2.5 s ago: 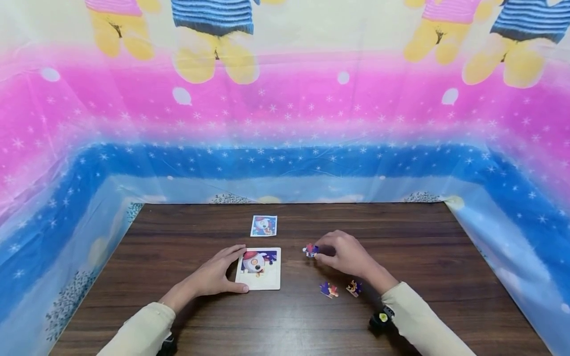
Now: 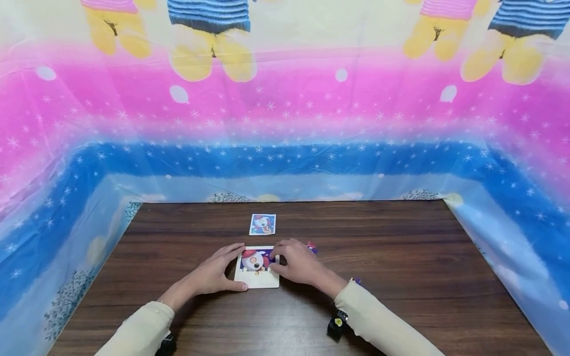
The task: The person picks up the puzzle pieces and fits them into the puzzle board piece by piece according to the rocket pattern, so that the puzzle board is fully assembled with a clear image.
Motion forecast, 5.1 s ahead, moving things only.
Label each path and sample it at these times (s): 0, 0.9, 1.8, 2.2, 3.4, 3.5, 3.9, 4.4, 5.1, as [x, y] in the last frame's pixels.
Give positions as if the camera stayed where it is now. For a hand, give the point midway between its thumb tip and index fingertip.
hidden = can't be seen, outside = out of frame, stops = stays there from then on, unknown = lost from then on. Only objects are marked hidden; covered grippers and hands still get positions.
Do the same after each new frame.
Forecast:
blue and red puzzle piece: [312, 247] [310, 250] [310, 250] [310, 250] [278, 253] [274, 255] [256, 263] [248, 271] [244, 277]
right hand: [266, 258] [306, 244] [306, 245] [306, 246] [276, 250] [272, 252] [256, 260] [248, 266] [243, 267]

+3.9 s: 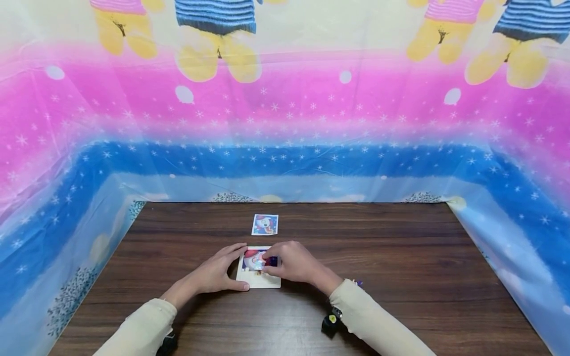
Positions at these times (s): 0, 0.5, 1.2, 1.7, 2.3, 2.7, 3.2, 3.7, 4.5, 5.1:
blue and red puzzle piece: [258, 263] [250, 271] [247, 277] stops
purple and orange puzzle piece: [329, 289] [329, 289] [329, 289] [329, 289] [329, 289] [329, 289] [329, 289] [328, 288] [329, 287] [317, 277]
right hand: [258, 260] [250, 266] [246, 267] [244, 269] [279, 254] [306, 257] [320, 274] [321, 285] [323, 283] [312, 271]

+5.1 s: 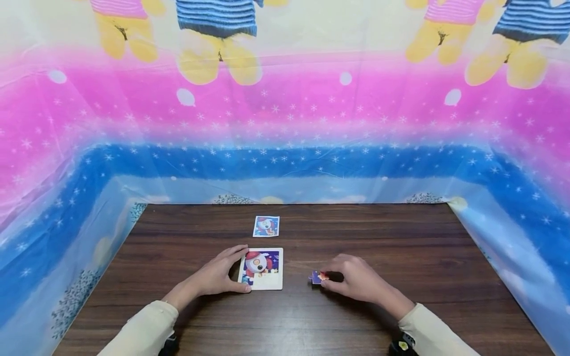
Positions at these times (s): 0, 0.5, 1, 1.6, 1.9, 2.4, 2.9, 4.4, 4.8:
purple and orange puzzle piece: [318, 278] [300, 269] [277, 267] [262, 275] stops
right hand: [313, 272] [296, 265] [275, 264] [260, 272] [258, 274] [258, 274] [264, 269] [347, 275] [346, 284]

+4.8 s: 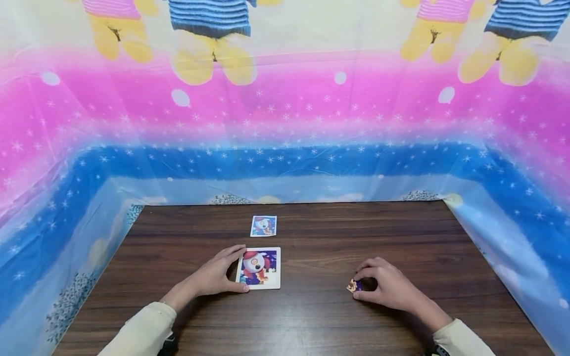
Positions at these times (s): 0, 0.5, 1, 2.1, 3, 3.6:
yellow and purple puzzle piece: [354, 286] [356, 284] [356, 283] [315, 270] [272, 275] [269, 278]
right hand: [343, 283] [346, 277] [347, 280] [309, 267] [271, 270] [267, 273]

